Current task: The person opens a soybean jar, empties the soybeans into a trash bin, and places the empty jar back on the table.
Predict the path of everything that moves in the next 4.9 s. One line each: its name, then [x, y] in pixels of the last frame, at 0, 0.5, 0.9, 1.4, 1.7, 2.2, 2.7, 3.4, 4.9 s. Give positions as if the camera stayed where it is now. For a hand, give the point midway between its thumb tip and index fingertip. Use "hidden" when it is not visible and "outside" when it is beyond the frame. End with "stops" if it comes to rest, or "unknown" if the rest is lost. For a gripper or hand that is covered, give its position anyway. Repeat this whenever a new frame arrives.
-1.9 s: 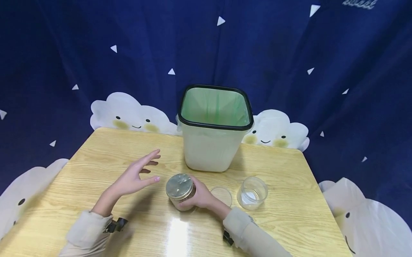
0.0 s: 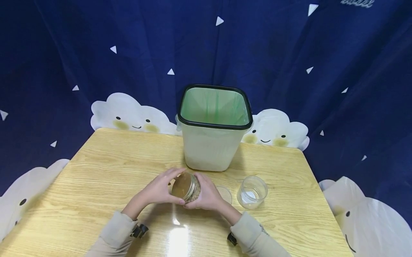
clear plastic jar: [192, 192] [193, 196] [193, 195] [195, 196] [195, 197] stops
round metal jar lid: [183, 186] [184, 193] [184, 191] [187, 194] [186, 195] [185, 197] stops
left hand: [188, 186] [187, 193] [190, 192] [188, 193] [188, 195] [190, 196] stops
right hand: [189, 190] [190, 194] [190, 195] [192, 194] [192, 196] [192, 199] stops

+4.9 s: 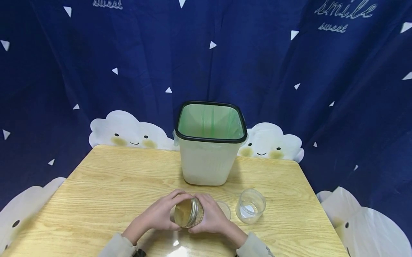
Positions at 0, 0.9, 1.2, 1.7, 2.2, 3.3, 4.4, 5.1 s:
clear plastic jar: [195, 213] [195, 213] [195, 209] [196, 208] [201, 208] [208, 206] [217, 200] [218, 200]
round metal jar lid: [185, 212] [185, 212] [181, 205] [171, 201] [160, 201] [156, 206] stops
soybeans: hidden hidden [197, 209] [192, 208] [198, 207] [205, 204] [214, 198] [215, 197]
left hand: [189, 212] [190, 212] [189, 206] [177, 201] [166, 201] [160, 198] [163, 156] [169, 131]
right hand: [191, 213] [192, 213] [193, 210] [197, 209] [202, 207] [209, 206] [217, 201] [218, 200]

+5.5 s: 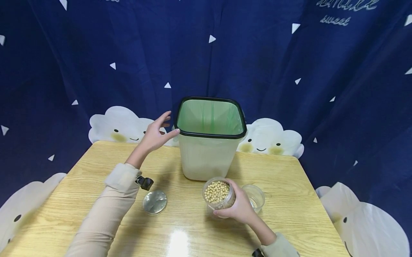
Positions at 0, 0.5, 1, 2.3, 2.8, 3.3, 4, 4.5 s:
clear plastic jar: [220, 194] [226, 189] [238, 174] [259, 123] [253, 108] [244, 100] [245, 94] [242, 94]
soybeans: [217, 192] [223, 187] [236, 171] [256, 121] [249, 110] [238, 106] [233, 103] [226, 113]
right hand: [219, 195] [225, 189] [237, 174] [259, 120] [253, 107] [247, 103] [249, 95] [247, 95]

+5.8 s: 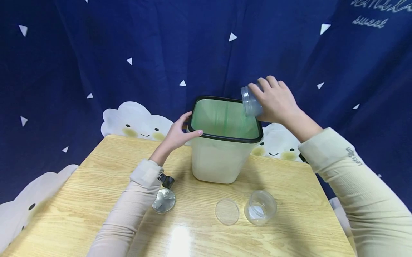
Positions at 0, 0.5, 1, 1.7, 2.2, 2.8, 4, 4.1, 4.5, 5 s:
clear plastic jar: [253, 101] [252, 105] [256, 105] [268, 109] [269, 120] [265, 135] [242, 167] [240, 169] [231, 177] [221, 182]
right hand: [256, 100] [254, 106] [259, 106] [271, 111] [272, 122] [268, 136] [244, 169] [242, 171] [233, 178] [223, 183]

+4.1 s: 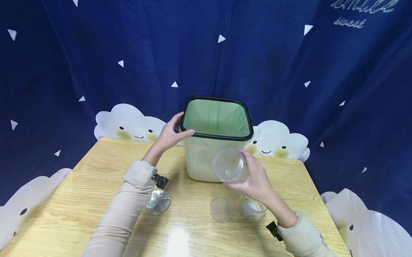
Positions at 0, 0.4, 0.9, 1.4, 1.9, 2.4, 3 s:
clear plastic jar: [230, 166] [223, 174] [213, 180] [205, 183] [195, 188] [191, 194] [191, 196]
right hand: [233, 167] [225, 175] [215, 181] [207, 183] [198, 187] [193, 192] [194, 195]

